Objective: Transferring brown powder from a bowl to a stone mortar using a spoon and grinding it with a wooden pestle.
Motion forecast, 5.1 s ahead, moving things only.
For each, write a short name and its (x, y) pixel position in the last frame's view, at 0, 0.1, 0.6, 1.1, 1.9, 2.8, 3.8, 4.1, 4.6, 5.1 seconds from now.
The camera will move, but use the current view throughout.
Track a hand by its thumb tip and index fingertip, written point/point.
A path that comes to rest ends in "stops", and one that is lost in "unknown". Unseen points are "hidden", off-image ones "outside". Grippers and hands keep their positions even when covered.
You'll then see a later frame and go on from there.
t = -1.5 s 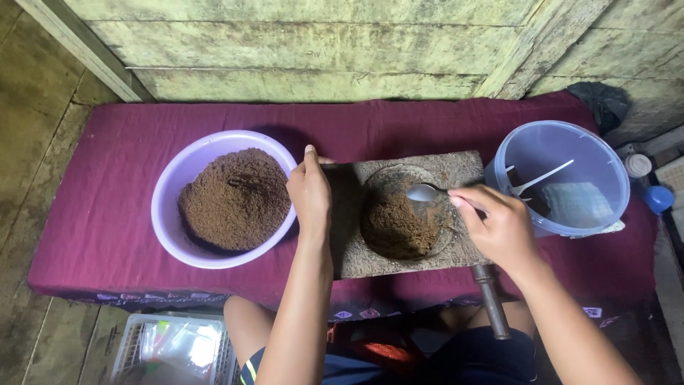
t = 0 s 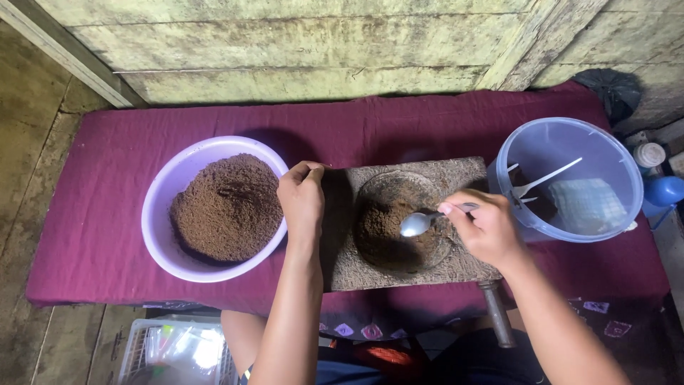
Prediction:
metal spoon: (438, 215) (440, 228) (412, 224) (412, 225) (430, 227) (413, 235) (432, 212) (439, 208) (445, 192) (439, 184)
rectangular stone mortar: (404, 224) (404, 223) (402, 224) (403, 225) (405, 224) (403, 224) (403, 223) (404, 223) (398, 214) (394, 208)
left hand: (319, 171)/(329, 169) (319, 172)/(329, 169) (318, 173)/(329, 170) (317, 171)/(329, 169) (319, 171)/(328, 169) (318, 171)/(329, 169) (320, 169)/(330, 166) (319, 171)/(329, 168) (317, 161)/(327, 161) (309, 146)/(320, 148)
right hand: (445, 200)/(441, 217) (445, 210)/(447, 230) (424, 206)/(416, 216) (423, 208)/(417, 221) (443, 227)/(427, 229) (420, 242)/(411, 247) (441, 205)/(433, 214) (449, 197)/(441, 207) (459, 175)/(450, 177) (451, 170)/(445, 171)

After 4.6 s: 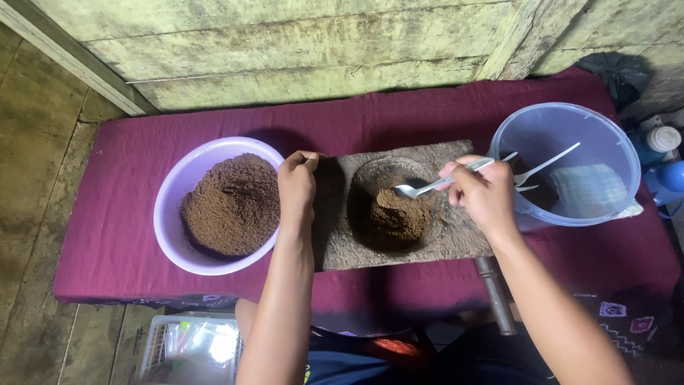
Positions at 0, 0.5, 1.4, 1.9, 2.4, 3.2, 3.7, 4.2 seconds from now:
metal spoon: (438, 182) (434, 175) (491, 152) (486, 151) (390, 142) (211, 170) (366, 137) (438, 172)
left hand: (315, 158)/(325, 156) (306, 142)/(317, 144) (324, 146)/(347, 130) (345, 158)/(386, 139) (258, 171)/(297, 141) (119, 264)/(140, 224) (229, 169)/(252, 137) (315, 124)/(314, 126)
right hand: (451, 165)/(444, 167) (445, 161)/(439, 161) (520, 132)/(515, 134) (515, 132)/(511, 134) (407, 116)/(403, 122) (223, 166)/(210, 160) (388, 132)/(372, 123) (440, 185)/(423, 183)

